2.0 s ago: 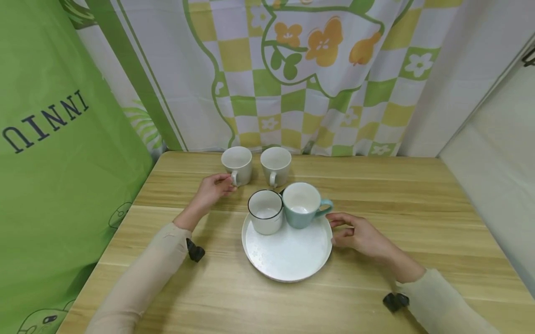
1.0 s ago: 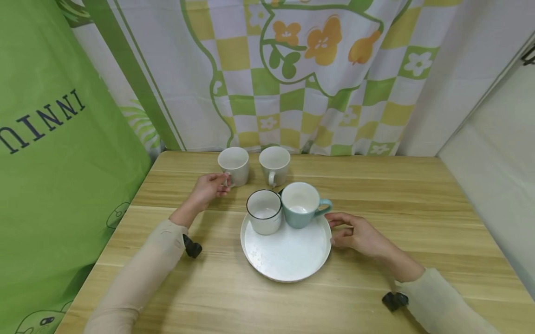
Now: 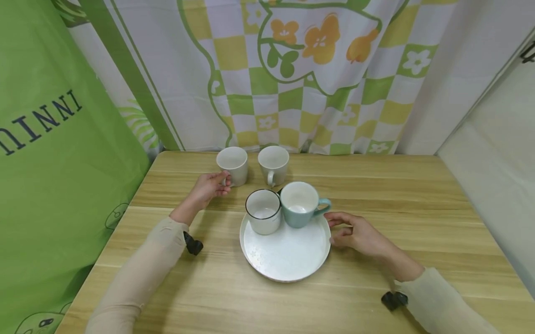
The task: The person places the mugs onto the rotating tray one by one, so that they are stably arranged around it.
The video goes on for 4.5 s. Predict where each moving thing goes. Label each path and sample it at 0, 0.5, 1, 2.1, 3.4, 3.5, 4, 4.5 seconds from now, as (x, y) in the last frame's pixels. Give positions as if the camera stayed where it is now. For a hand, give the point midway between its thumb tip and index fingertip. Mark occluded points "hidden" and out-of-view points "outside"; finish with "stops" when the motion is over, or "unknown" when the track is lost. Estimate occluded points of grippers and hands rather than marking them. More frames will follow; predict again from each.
left hand: (234, 176) (234, 176) (234, 176) (233, 177) (231, 178) (230, 178) (225, 176) (223, 175)

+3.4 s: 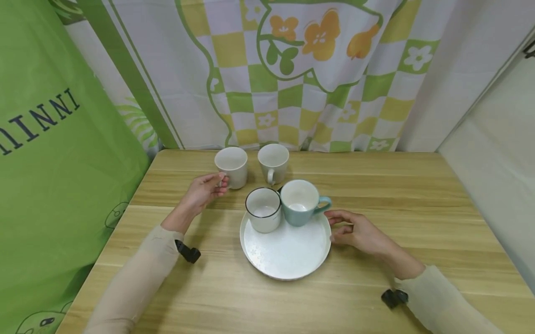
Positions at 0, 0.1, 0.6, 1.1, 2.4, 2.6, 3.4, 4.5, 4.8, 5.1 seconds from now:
white ceramic mug: (232, 167) (231, 167) (227, 163) (226, 161) (246, 168) (251, 171) (278, 195) (307, 224) (309, 230) (310, 237)
left hand: (231, 176) (230, 177) (225, 175) (223, 174) (234, 184) (240, 189) (264, 214) (285, 245) (289, 250) (291, 254)

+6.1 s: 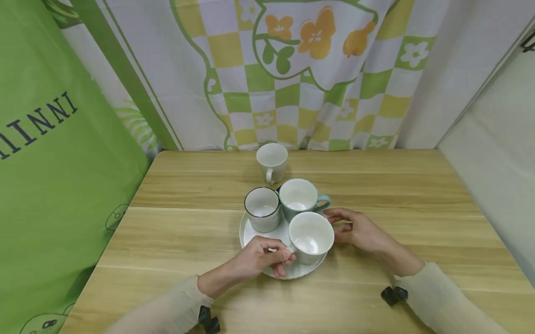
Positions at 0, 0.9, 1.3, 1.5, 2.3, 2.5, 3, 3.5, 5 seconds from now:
left hand: (295, 257) (288, 257) (295, 262) (298, 264) (293, 257) (289, 254) (284, 246) (283, 231) (270, 183)

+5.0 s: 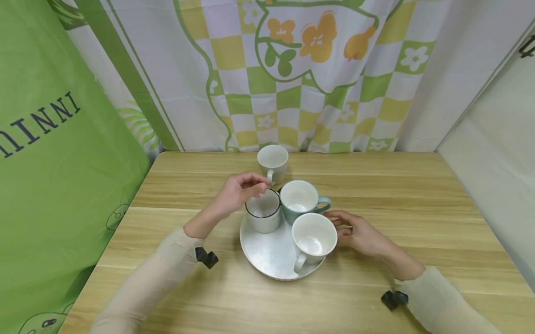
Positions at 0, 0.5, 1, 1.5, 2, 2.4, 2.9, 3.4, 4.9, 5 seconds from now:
left hand: (271, 184) (269, 176) (268, 172) (268, 174) (271, 176) (273, 177) (267, 177) (257, 173) (266, 172) (266, 172)

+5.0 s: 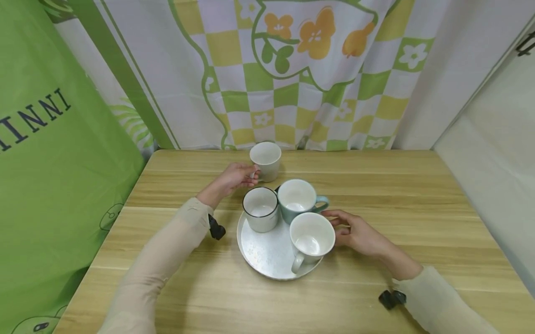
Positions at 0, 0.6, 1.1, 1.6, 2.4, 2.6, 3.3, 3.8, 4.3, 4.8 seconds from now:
white ceramic mug: (266, 161) (266, 161) (266, 161) (266, 162) (259, 160) (258, 159) (253, 156) stops
left hand: (263, 171) (263, 170) (264, 170) (263, 171) (257, 169) (255, 168) (249, 167) (245, 165) (243, 166) (240, 169)

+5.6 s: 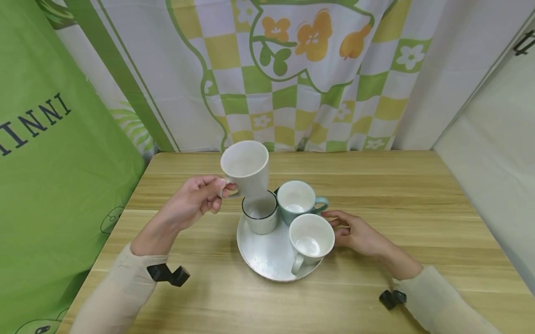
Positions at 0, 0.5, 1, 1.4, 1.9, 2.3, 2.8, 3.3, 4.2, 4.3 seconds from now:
white ceramic mug: (247, 169) (246, 181) (252, 202) (257, 216) (261, 229) (262, 235) (265, 241) stops
left hand: (233, 186) (230, 200) (231, 221) (235, 238) (237, 248) (240, 254) (243, 259) (244, 260) (244, 253) (244, 252)

